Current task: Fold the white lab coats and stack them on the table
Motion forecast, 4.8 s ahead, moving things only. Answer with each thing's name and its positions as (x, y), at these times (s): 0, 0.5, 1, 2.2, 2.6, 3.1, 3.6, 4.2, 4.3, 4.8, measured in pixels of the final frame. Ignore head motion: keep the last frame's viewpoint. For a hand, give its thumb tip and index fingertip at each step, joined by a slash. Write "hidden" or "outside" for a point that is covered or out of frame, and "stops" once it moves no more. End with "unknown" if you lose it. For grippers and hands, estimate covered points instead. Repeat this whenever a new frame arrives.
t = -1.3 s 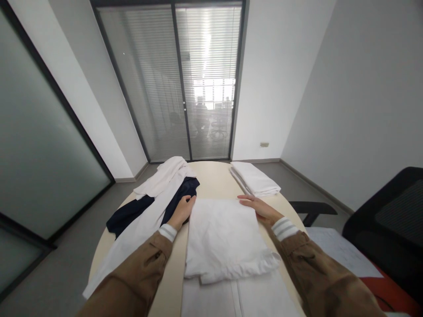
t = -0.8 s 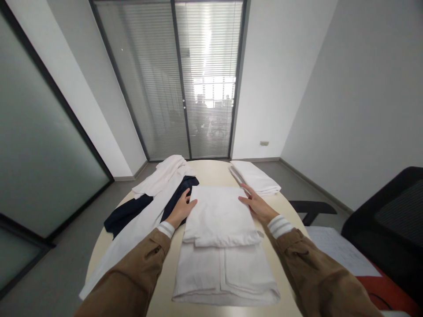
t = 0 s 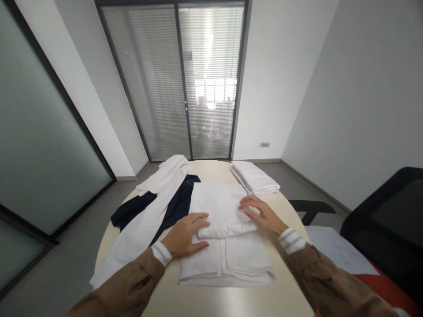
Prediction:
white garment with gathered hem: (223, 229) (223, 230) (222, 234) (222, 225) (220, 226) (219, 212) (219, 213) (220, 217) stops
left hand: (207, 241)/(209, 225) (203, 231)/(202, 232) (205, 242)/(204, 244) (201, 239)/(205, 239) (200, 253)/(204, 254) (202, 232)/(206, 231) (206, 241)/(205, 241) (203, 248)/(200, 251) (202, 248)/(198, 252) (198, 258)/(191, 255)
right hand: (245, 211)/(240, 210) (256, 231)/(250, 232) (255, 255)/(240, 239) (253, 250)/(251, 245) (256, 263)/(246, 257) (248, 237)/(239, 231) (253, 246)/(245, 240) (260, 252)/(254, 253) (261, 252)/(256, 256) (260, 256)/(256, 258)

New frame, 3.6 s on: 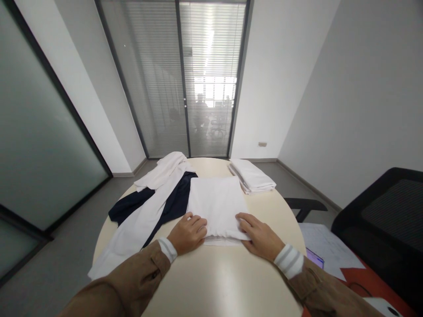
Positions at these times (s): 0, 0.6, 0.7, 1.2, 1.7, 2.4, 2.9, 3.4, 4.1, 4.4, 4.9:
white garment with gathered hem: (217, 208) (218, 212) (218, 212) (219, 212) (219, 212) (219, 214) (219, 220) (218, 224) (220, 229) (220, 234) (220, 237)
left hand: (204, 233)/(203, 234) (201, 240)/(198, 243) (200, 240)/(196, 244) (196, 249)/(189, 247) (218, 242)/(224, 219) (218, 250)/(227, 237) (208, 211)/(213, 198) unknown
right hand: (248, 239)/(241, 234) (255, 245)/(250, 245) (257, 244)/(251, 248) (256, 247)/(251, 249) (250, 246)/(255, 252) (218, 216)/(210, 204) (226, 197)/(223, 187) (228, 209)/(225, 195) (244, 194)/(239, 185) (240, 198)/(238, 187) (241, 195)/(238, 190)

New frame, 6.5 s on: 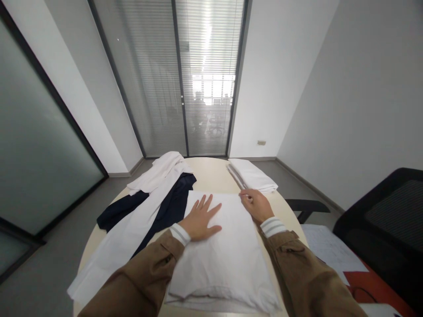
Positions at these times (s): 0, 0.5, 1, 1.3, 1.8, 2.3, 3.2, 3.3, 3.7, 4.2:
white garment with gathered hem: (220, 247) (222, 246) (222, 247) (223, 247) (224, 246) (224, 243) (222, 244) (227, 239) (218, 232) (220, 226)
left hand: (219, 226)/(220, 203) (218, 220)/(220, 202) (223, 244)/(225, 214) (233, 294)/(244, 253) (241, 316)/(256, 274) (219, 237)/(222, 221) (195, 203)/(190, 200) (199, 209)/(198, 202) (195, 204)/(190, 195) (192, 220)/(192, 192)
right hand: (242, 197)/(239, 195) (226, 216)/(220, 201) (227, 208)/(226, 196) (228, 208)/(227, 197) (231, 204)/(231, 195) (237, 199)/(236, 193) (243, 193)/(243, 186) (247, 189)/(247, 182) (239, 198)/(236, 187) (238, 206)/(235, 192)

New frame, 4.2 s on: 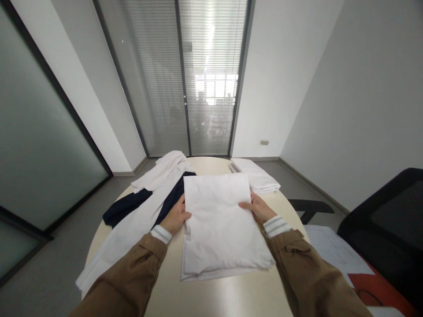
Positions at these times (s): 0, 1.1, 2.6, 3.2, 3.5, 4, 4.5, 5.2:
left hand: (193, 217)/(194, 190) (192, 203)/(192, 197) (220, 232)/(223, 212) (210, 221)/(206, 205) (204, 215)/(197, 202) (184, 208)/(189, 203) (185, 204)/(189, 203) (213, 238)/(214, 213)

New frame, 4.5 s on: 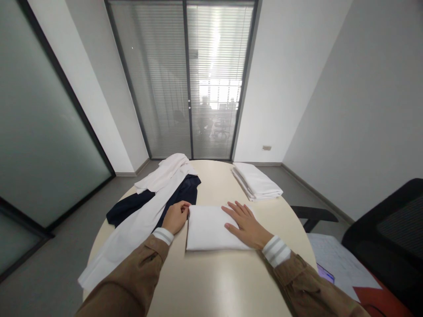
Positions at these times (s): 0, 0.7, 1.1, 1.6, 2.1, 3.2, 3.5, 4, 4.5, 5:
white garment with gathered hem: (220, 228) (228, 227) (229, 227) (228, 221) (227, 218) (252, 165) (260, 163) (259, 174) (258, 175) (255, 175)
left hand: (187, 206)/(192, 206) (215, 242)/(217, 216) (212, 235)/(211, 211) (207, 219)/(191, 197) (202, 209)/(200, 199) (209, 237)/(214, 219) stops
right hand: (226, 225)/(223, 208) (247, 207)/(248, 201) (246, 215)/(239, 211) (250, 213)/(247, 200) (250, 217)/(244, 206) (265, 180)/(267, 174) (265, 174)/(268, 173) (270, 179)/(290, 175) (251, 185)/(251, 177) (264, 190)/(262, 178)

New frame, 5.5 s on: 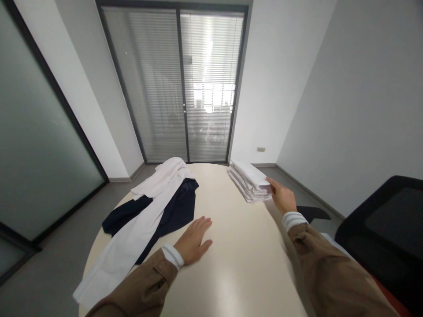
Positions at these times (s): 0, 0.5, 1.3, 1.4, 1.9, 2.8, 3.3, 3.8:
long crumpled white garment: (148, 217) (148, 217) (153, 197) (154, 195) (167, 202) (175, 198) (177, 195) (203, 200)
left hand: (209, 242)/(214, 224) (209, 242)/(214, 224) (166, 198)/(163, 191) (161, 196)/(161, 194) (191, 203)/(196, 199) (180, 187)/(174, 183) (175, 181)/(177, 177) (217, 215)/(229, 213)
right hand: (270, 188)/(266, 179) (266, 188)/(262, 176) (239, 198)/(235, 192) (239, 199)/(236, 193) (237, 202)/(233, 196) (234, 208)/(228, 203) (234, 210)/(227, 204) (229, 209)/(239, 185)

